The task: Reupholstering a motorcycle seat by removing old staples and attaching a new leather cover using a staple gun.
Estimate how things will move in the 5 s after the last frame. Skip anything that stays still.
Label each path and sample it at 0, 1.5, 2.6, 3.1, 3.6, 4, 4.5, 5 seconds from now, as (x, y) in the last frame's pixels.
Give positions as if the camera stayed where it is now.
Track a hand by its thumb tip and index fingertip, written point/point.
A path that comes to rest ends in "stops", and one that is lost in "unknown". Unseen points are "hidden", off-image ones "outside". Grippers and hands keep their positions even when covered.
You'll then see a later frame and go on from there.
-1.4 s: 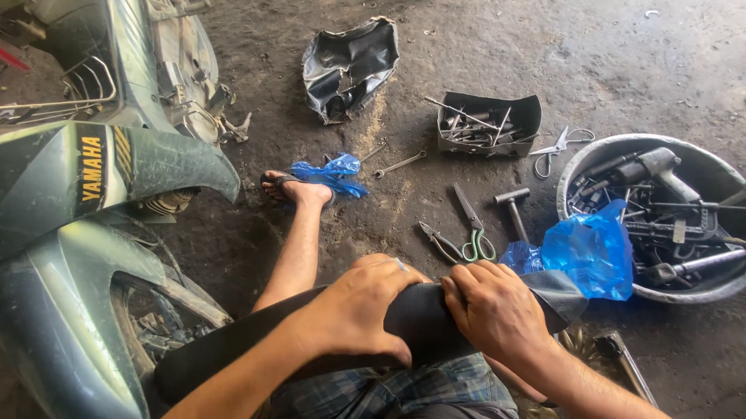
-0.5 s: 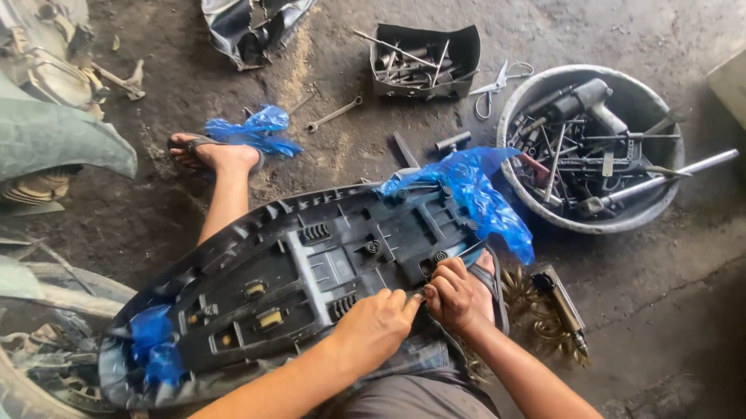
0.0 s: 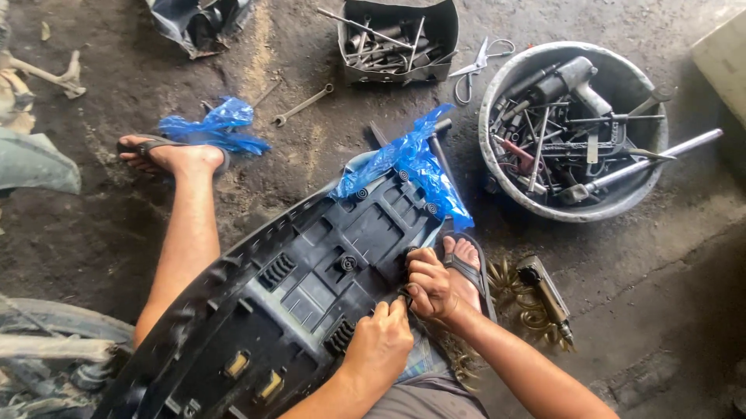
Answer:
pneumatic staple gun with coiled hose: (544, 294) (558, 267) (444, 273) (446, 285) (442, 280) (439, 281) (439, 296) (437, 296)
left hand: (397, 337)/(397, 323) (404, 322)/(399, 302) (409, 321)/(403, 307) (406, 319)/(399, 302) (407, 319)/(401, 302) (404, 320)/(398, 303) (400, 316)/(399, 305) (399, 313)/(397, 301)
right hand: (407, 284)/(414, 286) (535, 266)/(546, 264) (420, 287)/(433, 268) (421, 305)/(441, 302) (416, 300)/(433, 295) (414, 299)/(431, 290) (413, 319)/(434, 307) (417, 315)/(443, 308)

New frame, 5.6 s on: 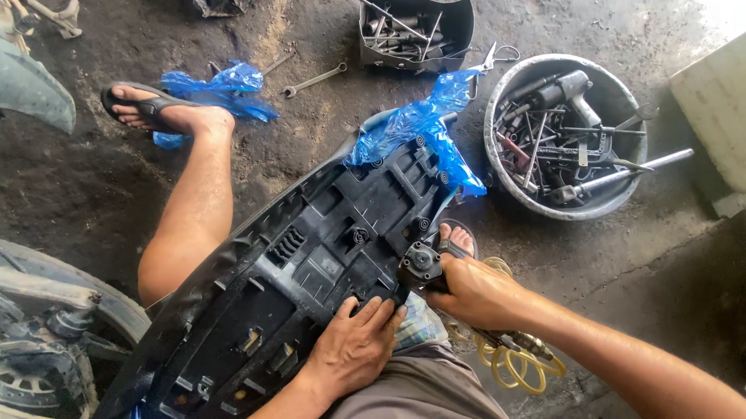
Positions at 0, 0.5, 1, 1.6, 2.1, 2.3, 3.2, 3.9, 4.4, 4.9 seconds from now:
black motorcycle seat: (297, 285) (296, 287) (295, 288) (297, 285) (294, 286) (295, 288) (296, 287) (290, 291) (288, 293) (281, 298)
pneumatic staple gun with coiled hose: (446, 283) (447, 293) (431, 291) (423, 295) (428, 296) (425, 310) (416, 314) (425, 325) (436, 312) (527, 262)
left hand: (394, 337)/(402, 306) (391, 332)/(388, 296) (391, 331)/(386, 294) (390, 330)/(383, 294) (388, 330)/(380, 292) (388, 329)/(379, 303) (387, 338)/(375, 300) (389, 346)/(369, 286) (394, 344)/(369, 284) (351, 298)/(358, 262)
right hand: (429, 297)/(444, 278) (437, 312)/(452, 302) (414, 302)/(439, 286) (412, 309)/(430, 296) (414, 307)/(436, 295) (407, 322)/(416, 307) (405, 324)/(421, 304) (407, 337)/(419, 315) (416, 329)/(440, 318) (502, 254)/(522, 249)

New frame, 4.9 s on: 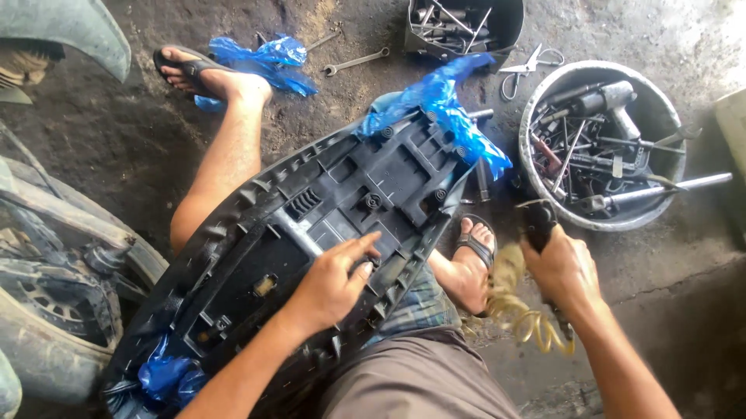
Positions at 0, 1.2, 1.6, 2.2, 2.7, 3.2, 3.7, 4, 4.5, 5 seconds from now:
black motorcycle seat: (301, 256) (344, 259) (348, 256) (353, 286) (356, 255) (333, 214) (361, 175) (349, 165) (349, 165) (312, 203)
pneumatic staple gun with coiled hose: (548, 250) (541, 294) stops
left hand: (366, 264)/(376, 230) (363, 357)/(361, 317) unknown
right hand: (523, 242)/(545, 240) (499, 231)/(518, 200) (514, 198)/(526, 166) (591, 202)/(582, 193) (569, 218)/(573, 202) (571, 177)/(560, 186) (546, 136)/(533, 147) (528, 130)/(519, 148) (523, 157)/(527, 150) (576, 166)/(537, 169)

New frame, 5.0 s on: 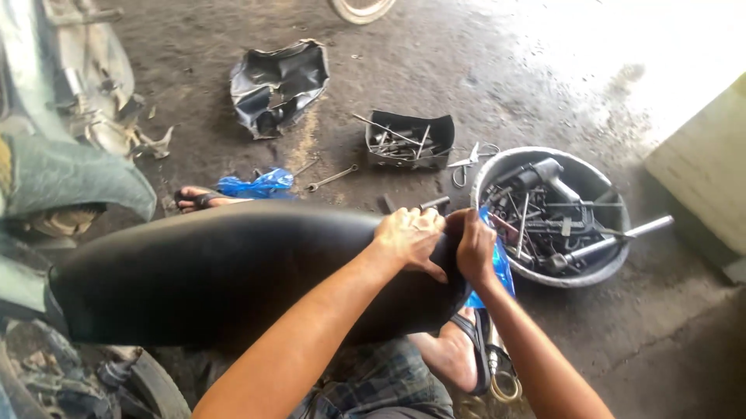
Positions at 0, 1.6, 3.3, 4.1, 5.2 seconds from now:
black motorcycle seat: (274, 277) (285, 285) (358, 329) (440, 322) (502, 344)
left hand: (442, 286)/(433, 224) (429, 292)/(415, 229) (439, 373)/(433, 326) unknown
right hand: (473, 212)/(453, 220) (457, 292)/(458, 283) (474, 267)/(446, 254) (532, 287)/(492, 261) (559, 353)/(531, 337)

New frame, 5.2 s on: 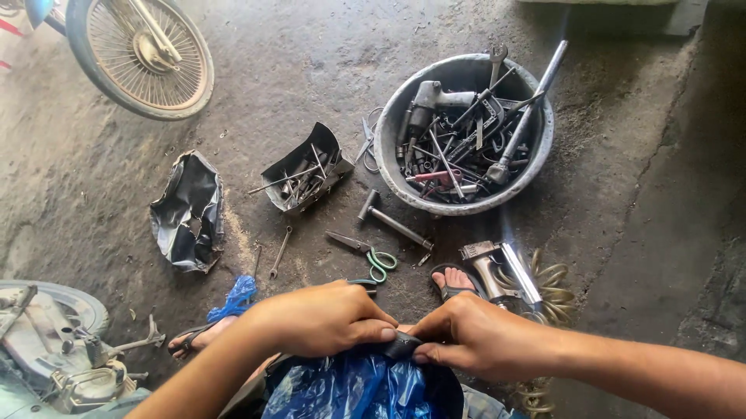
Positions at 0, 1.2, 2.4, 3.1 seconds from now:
black motorcycle seat: (356, 390) (355, 413) (344, 393) (351, 389)
left hand: (392, 336)/(398, 332) (388, 344)/(386, 337) (371, 342)/(381, 334) (376, 337)/(384, 323)
right hand: (418, 360)/(402, 346) (404, 355)/(389, 341) (385, 348)/(388, 338) (394, 341)/(391, 338)

